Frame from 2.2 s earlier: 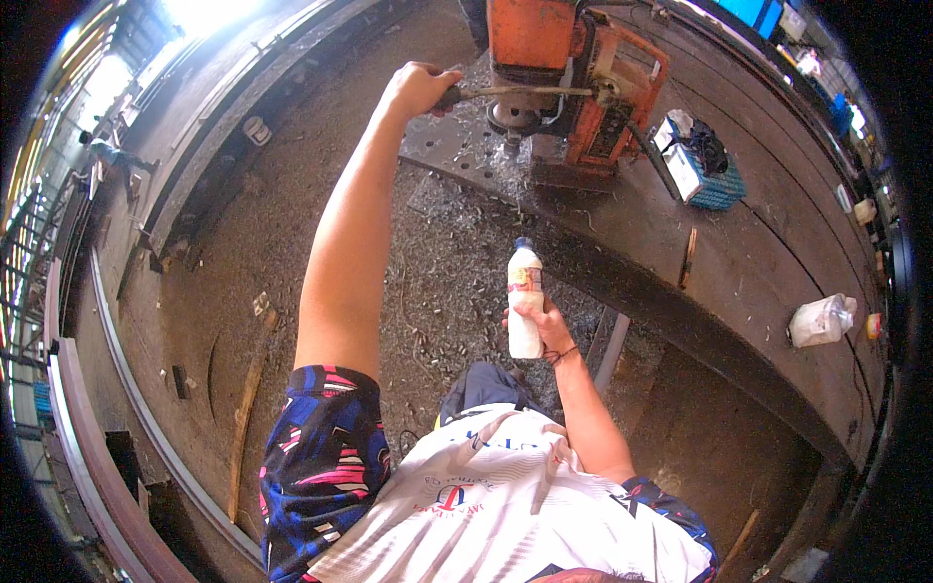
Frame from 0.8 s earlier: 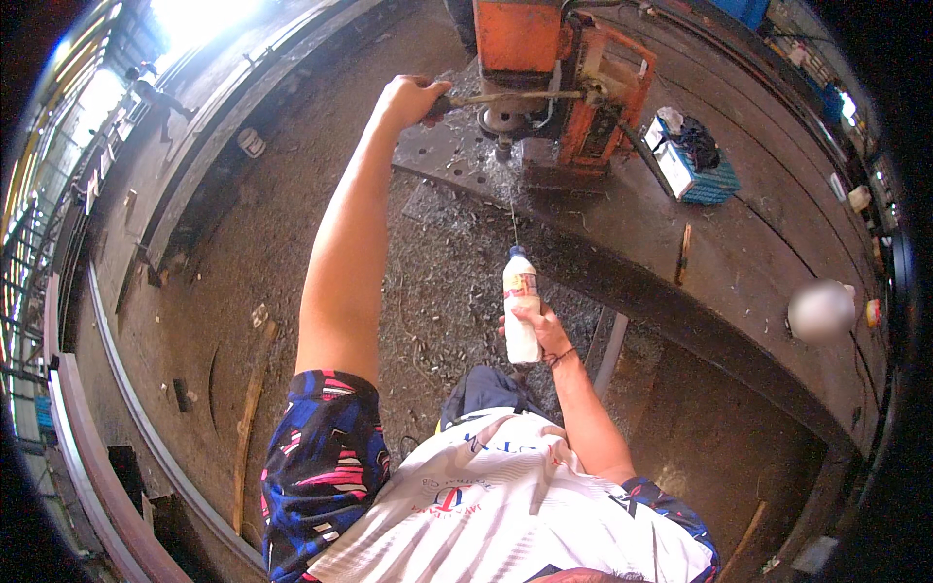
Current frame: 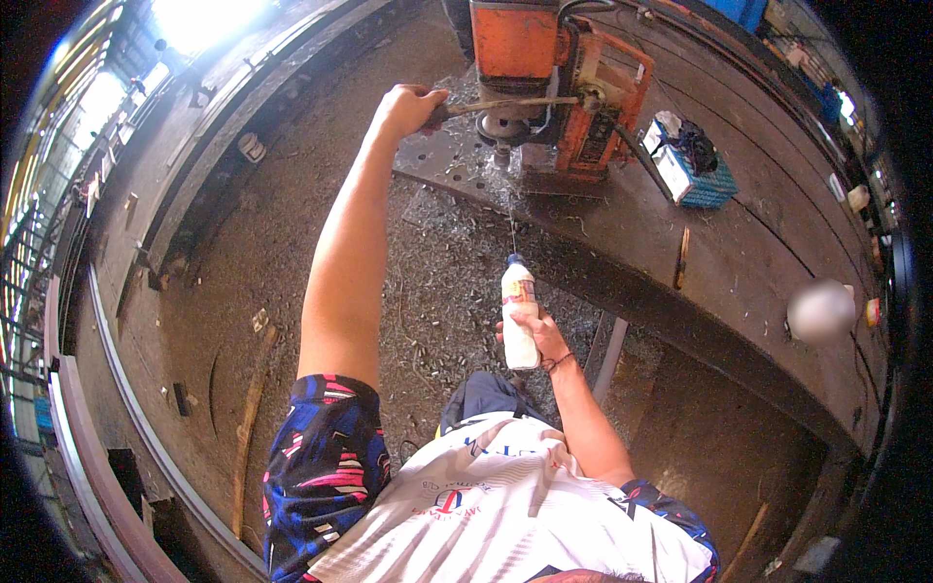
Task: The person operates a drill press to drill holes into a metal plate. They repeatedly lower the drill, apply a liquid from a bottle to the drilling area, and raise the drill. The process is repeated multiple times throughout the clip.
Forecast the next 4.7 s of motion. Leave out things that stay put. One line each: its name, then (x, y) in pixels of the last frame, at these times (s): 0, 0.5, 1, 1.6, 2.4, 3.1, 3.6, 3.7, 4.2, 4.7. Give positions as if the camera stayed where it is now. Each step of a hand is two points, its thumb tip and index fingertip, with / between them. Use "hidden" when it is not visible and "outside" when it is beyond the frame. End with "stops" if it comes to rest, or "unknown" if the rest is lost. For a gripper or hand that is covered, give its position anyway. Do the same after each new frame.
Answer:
left hand: (445, 92)/(436, 108) (444, 93)/(433, 114) (440, 94)/(431, 105) (468, 116)/(437, 124) (468, 123)/(433, 120) stops

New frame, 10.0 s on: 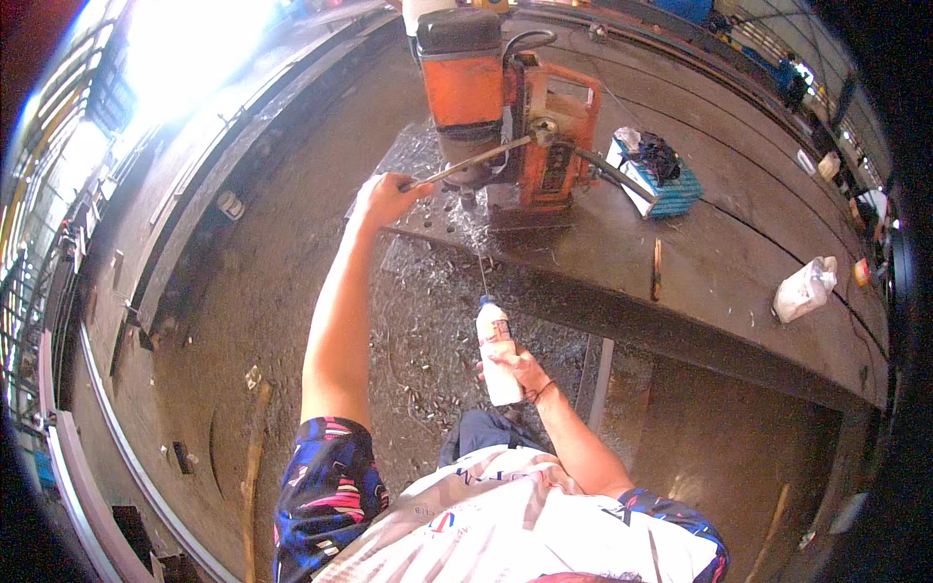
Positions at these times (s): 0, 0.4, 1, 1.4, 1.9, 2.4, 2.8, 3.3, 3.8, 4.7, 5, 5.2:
plastic bottle of white coolant with blue cap: (497, 351) (499, 352) (498, 351) (498, 351) (497, 351) (498, 350) (500, 348) (499, 336) (491, 318) (485, 321) stops
metal feed lever of the orange drill press: (468, 160) (471, 161) (473, 161) (473, 161) (470, 164) (473, 163) (472, 162) (469, 165) (480, 166) stops
left hand: (434, 189)/(408, 188) (438, 189)/(410, 195) (438, 190)/(411, 195) (438, 192)/(411, 192) (438, 193)/(412, 194) (438, 193)/(411, 196) (436, 193)/(411, 194) (438, 194)/(411, 203) (451, 196)/(426, 219) (454, 198)/(434, 206) stops
right hand: (494, 357)/(486, 346) (495, 357)/(487, 346) (495, 355)/(488, 346) (493, 356)/(487, 347) (494, 356)/(487, 345) (495, 356)/(488, 345) (495, 352)/(488, 345) (494, 340)/(489, 335) (483, 323)/(483, 318) (476, 319)/(476, 319) stops

